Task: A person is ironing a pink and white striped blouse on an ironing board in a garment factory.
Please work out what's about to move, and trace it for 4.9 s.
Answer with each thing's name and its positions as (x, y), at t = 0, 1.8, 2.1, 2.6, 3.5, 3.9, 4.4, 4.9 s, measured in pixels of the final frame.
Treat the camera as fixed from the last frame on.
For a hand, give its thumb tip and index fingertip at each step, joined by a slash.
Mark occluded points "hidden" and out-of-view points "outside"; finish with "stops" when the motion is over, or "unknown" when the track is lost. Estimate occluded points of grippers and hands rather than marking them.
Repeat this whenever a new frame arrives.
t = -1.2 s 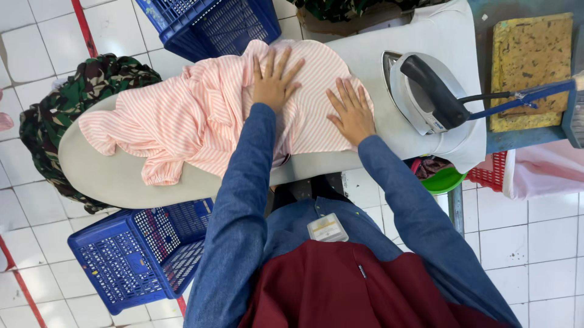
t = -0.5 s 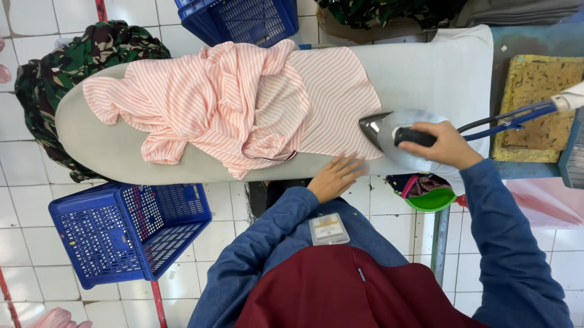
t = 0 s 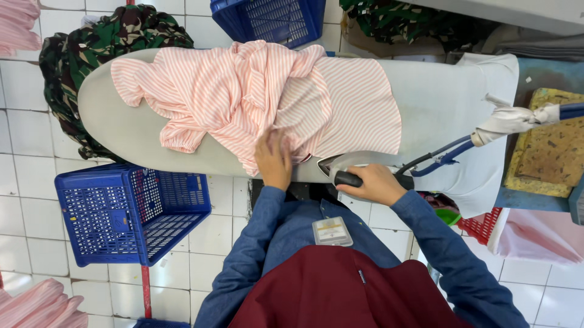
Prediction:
pink and white striped blouse: (251, 102) (60, 148) (110, 132) (7, 134) (225, 105) stops
steam iron with black handle: (363, 175) hidden (451, 150) (451, 150) (451, 150) (451, 150) (443, 152) (424, 151)
left hand: (287, 148)/(284, 134) outside outside unknown
right hand: (339, 191)/(352, 187) outside (151, 93)/(139, 37) (287, 171)/(267, 126) (386, 134)/(384, 125) (381, 161)/(380, 153) (436, 148)/(443, 147) (409, 154)/(417, 152)

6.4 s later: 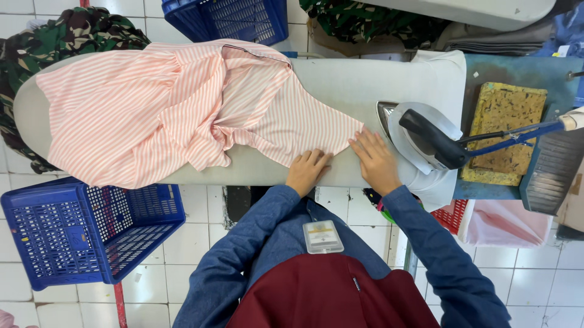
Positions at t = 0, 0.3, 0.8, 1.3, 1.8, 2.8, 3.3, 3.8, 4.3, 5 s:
steam iron with black handle: (422, 137) (416, 135) (417, 132) (406, 153) (381, 156) (339, 185) (408, 168) (336, 179) (305, 138) (289, 167)
left hand: (332, 171)/(330, 163) (345, 157)/(339, 153) (349, 146)/(340, 147) (342, 169)/(349, 158) (321, 175)/(323, 169) (286, 161)/(301, 154) (341, 158)/(352, 138) (281, 190)/(283, 176) (271, 184)/(271, 176) (268, 185)/(264, 182)
right hand: (365, 156)/(352, 145) (418, 127)/(427, 121) (415, 122)/(430, 135) (404, 159)/(417, 156) (364, 175)/(381, 168) (323, 201)/(341, 197) (420, 152)/(420, 163) (329, 181)/(338, 181) (299, 136)/(307, 137) (279, 190)/(286, 181)

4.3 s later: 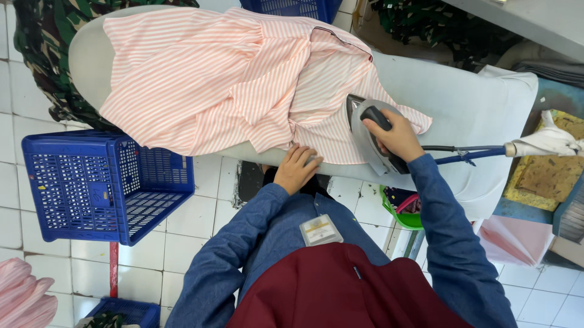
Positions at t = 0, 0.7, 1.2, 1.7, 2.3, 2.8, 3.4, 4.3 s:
steam iron with black handle: (376, 132) (354, 159) (444, 174) (503, 148) (497, 147) (425, 165) (332, 167) (491, 143)
left hand: (323, 172)/(325, 164) (322, 172)/(318, 169) (295, 163)/(295, 154) (263, 145)/(274, 139) (301, 149)/(306, 153) (286, 170)/(305, 169) (275, 163)/(281, 156) (167, 127)/(166, 120)
right hand: (367, 129)/(373, 131) (338, 180)/(343, 171) (440, 177)/(442, 173) (361, 155)/(370, 131) (508, 134)/(527, 127) (423, 175)/(431, 168) (308, 182)/(323, 178) (386, 143)/(399, 116)

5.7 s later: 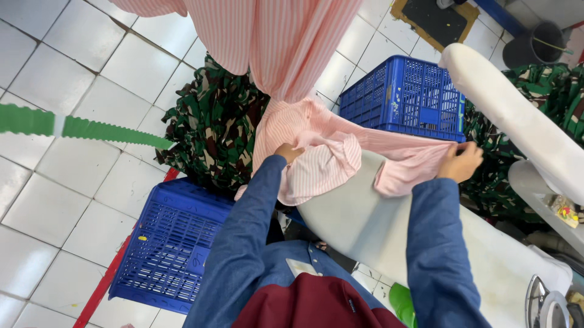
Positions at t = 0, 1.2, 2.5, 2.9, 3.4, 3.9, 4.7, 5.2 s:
pink and white striped blouse: (324, 150) (342, 186) (372, 202) (384, 208) (372, 209) (382, 211) (390, 213) (386, 211)
left hand: (312, 152)/(301, 152) (400, 292)/(396, 289) (289, 158)/(292, 154) (303, 172)/(305, 155) (271, 187)/(283, 163) (297, 207)/(310, 203) (301, 158)/(299, 159) (316, 167)/(318, 147)
right hand: (452, 146)/(460, 147) (408, 177)/(408, 177) (459, 270)/(457, 265) (457, 276)/(462, 283) (441, 263)/(444, 271) (451, 263)/(455, 276) unknown

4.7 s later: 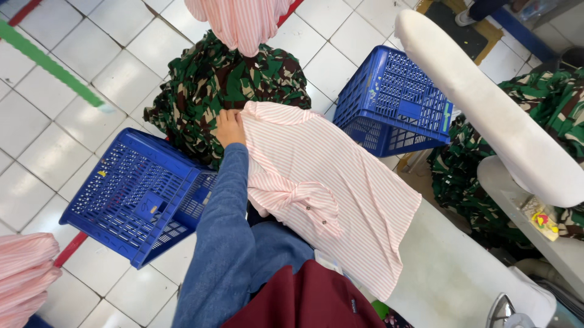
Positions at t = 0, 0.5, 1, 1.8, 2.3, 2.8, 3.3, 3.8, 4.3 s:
pink and white striped blouse: (328, 187) (325, 184) (316, 176) (278, 162) (301, 146) (305, 164) (310, 166) (306, 156) (313, 155)
steam iron with black handle: (507, 314) (507, 314) (393, 235) (239, 129) (268, 158) (419, 269) (434, 274) stops
left hand: (241, 112)/(238, 112) (260, 127)/(262, 107) (268, 140)/(273, 126) (231, 166)/(233, 166) (239, 128)/(247, 138) (250, 127)/(248, 127) (258, 123)/(253, 122) (256, 127)/(258, 113) (290, 135)/(291, 124)

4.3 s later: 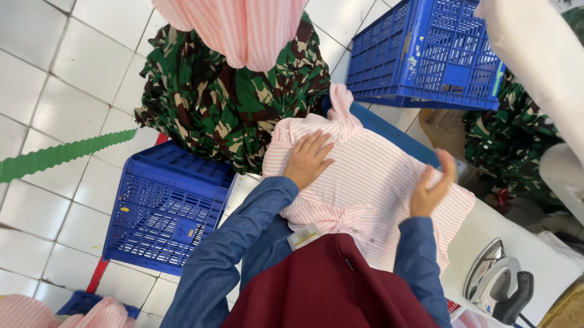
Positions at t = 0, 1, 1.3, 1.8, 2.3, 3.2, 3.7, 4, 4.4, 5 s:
pink and white striped blouse: (370, 187) (373, 192) (362, 181) (355, 172) (360, 170) (381, 195) (383, 202) (380, 196) (372, 189) (351, 191)
steam iron with black handle: (498, 282) (463, 254) (362, 176) (318, 161) (355, 172) (385, 187) (381, 183) (461, 255) (504, 275) (505, 282)
left hand: (338, 162)/(335, 147) (289, 148)/(286, 148) (287, 149)/(289, 141) (257, 138)/(277, 133) (288, 130)/(290, 131) (331, 131)/(335, 129) (328, 127)/(330, 129) (300, 160)/(304, 152) (299, 198)/(296, 188) (243, 219)/(241, 213)
right hand: (430, 171)/(441, 157) (480, 244)/(476, 269) (352, 187)/(369, 179) (296, 179)/(315, 171) (336, 191)/(351, 181) (369, 190)/(380, 188) (362, 191)/(376, 193) (489, 240)/(480, 271) (510, 269)/(526, 273) (393, 277)/(399, 285)

